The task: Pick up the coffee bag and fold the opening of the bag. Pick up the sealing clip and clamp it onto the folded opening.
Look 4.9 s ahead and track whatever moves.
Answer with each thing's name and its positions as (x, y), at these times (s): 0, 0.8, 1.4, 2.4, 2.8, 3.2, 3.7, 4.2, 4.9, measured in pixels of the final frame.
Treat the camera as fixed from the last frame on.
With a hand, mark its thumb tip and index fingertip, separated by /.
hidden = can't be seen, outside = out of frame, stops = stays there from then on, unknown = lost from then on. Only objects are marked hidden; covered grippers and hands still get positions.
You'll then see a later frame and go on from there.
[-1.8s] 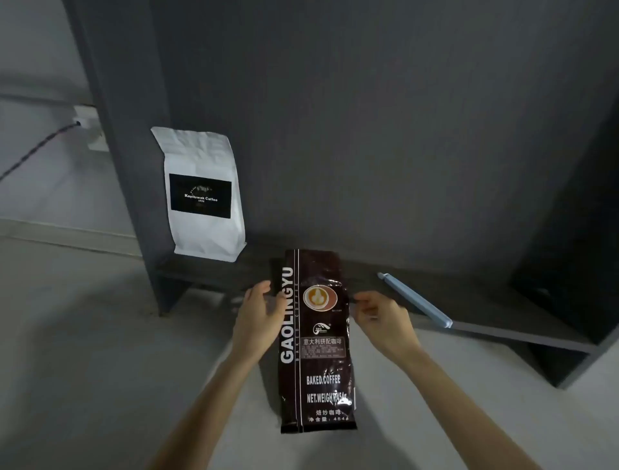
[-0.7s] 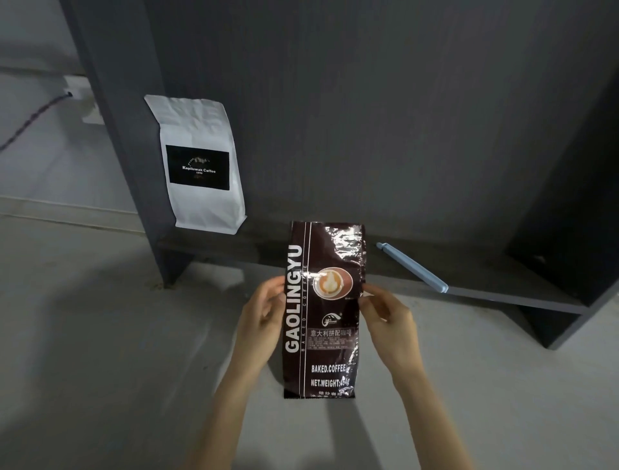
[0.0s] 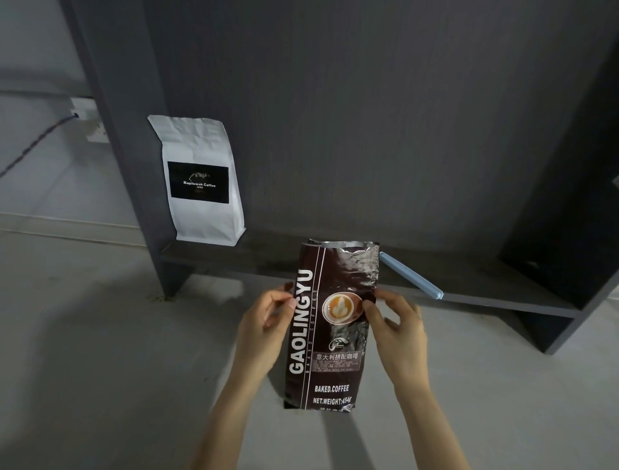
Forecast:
brown coffee bag: (330, 325) (335, 337) (331, 355) (331, 355) (332, 355) (332, 357) (328, 357) (325, 353) (325, 352)
left hand: (295, 300)/(297, 302) (300, 303)/(300, 288) (288, 309)/(306, 309) (305, 319)/(313, 304) (311, 331)/(316, 310) (315, 326)/(319, 316) (312, 322)/(316, 312) (303, 319)/(311, 310) (304, 317)/(311, 312)
right hand: (366, 300)/(368, 290) (378, 305)/(380, 303) (383, 326)/(369, 315) (361, 338)/(358, 312) (361, 333)/(360, 317) (364, 332)/(366, 321) (360, 329)/(361, 317) (383, 302)/(374, 302) (419, 280)/(418, 271)

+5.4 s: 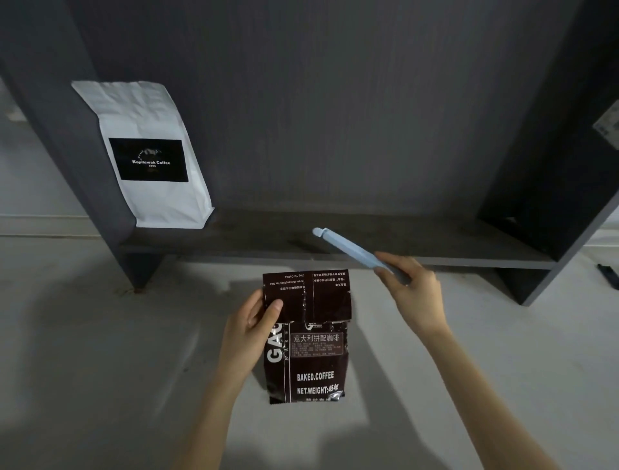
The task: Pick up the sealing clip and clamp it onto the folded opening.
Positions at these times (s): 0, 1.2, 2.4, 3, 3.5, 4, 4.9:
brown coffee bag: (307, 335) (309, 348) (305, 343) (306, 338) (307, 342) stops
light blue sealing clip: (361, 255) (329, 305) (332, 313) (373, 269) (323, 280) (304, 292) (301, 294)
left hand: (285, 301)/(288, 290) (272, 288)/(289, 284) (273, 288)/(284, 274) (282, 310)/(257, 263) (284, 321)/(284, 298) (284, 321)/(287, 298) (263, 301)/(263, 277)
right hand: (377, 268)/(375, 252) (343, 315)/(337, 297) (371, 326)/(365, 319) (409, 287)/(406, 282) (359, 284)/(356, 274) (338, 286)/(336, 274) (342, 291)/(342, 280)

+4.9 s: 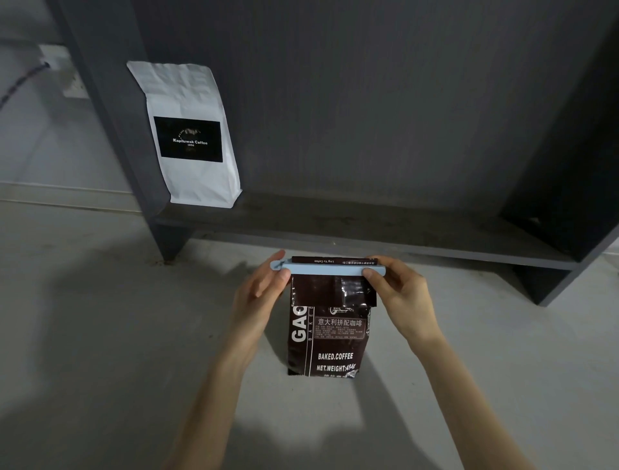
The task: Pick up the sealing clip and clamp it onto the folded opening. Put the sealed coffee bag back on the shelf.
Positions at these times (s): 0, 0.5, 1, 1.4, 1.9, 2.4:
brown coffee bag: (330, 317) (332, 318) (332, 318) (326, 310) (323, 298) (293, 190)
light blue sealing clip: (328, 268) (331, 271) (330, 270) (322, 257) (316, 246) (287, 135)
left hand: (294, 270)/(293, 250) (295, 271)/(298, 258) (300, 275)/(296, 252) (303, 321)/(300, 283) (298, 315)/(299, 285) (268, 201)/(270, 174)
right hand: (365, 270)/(365, 261) (367, 272)/(368, 263) (366, 274)/(367, 255) (353, 317)/(358, 288) (350, 304)/(350, 292) (319, 194)/(320, 183)

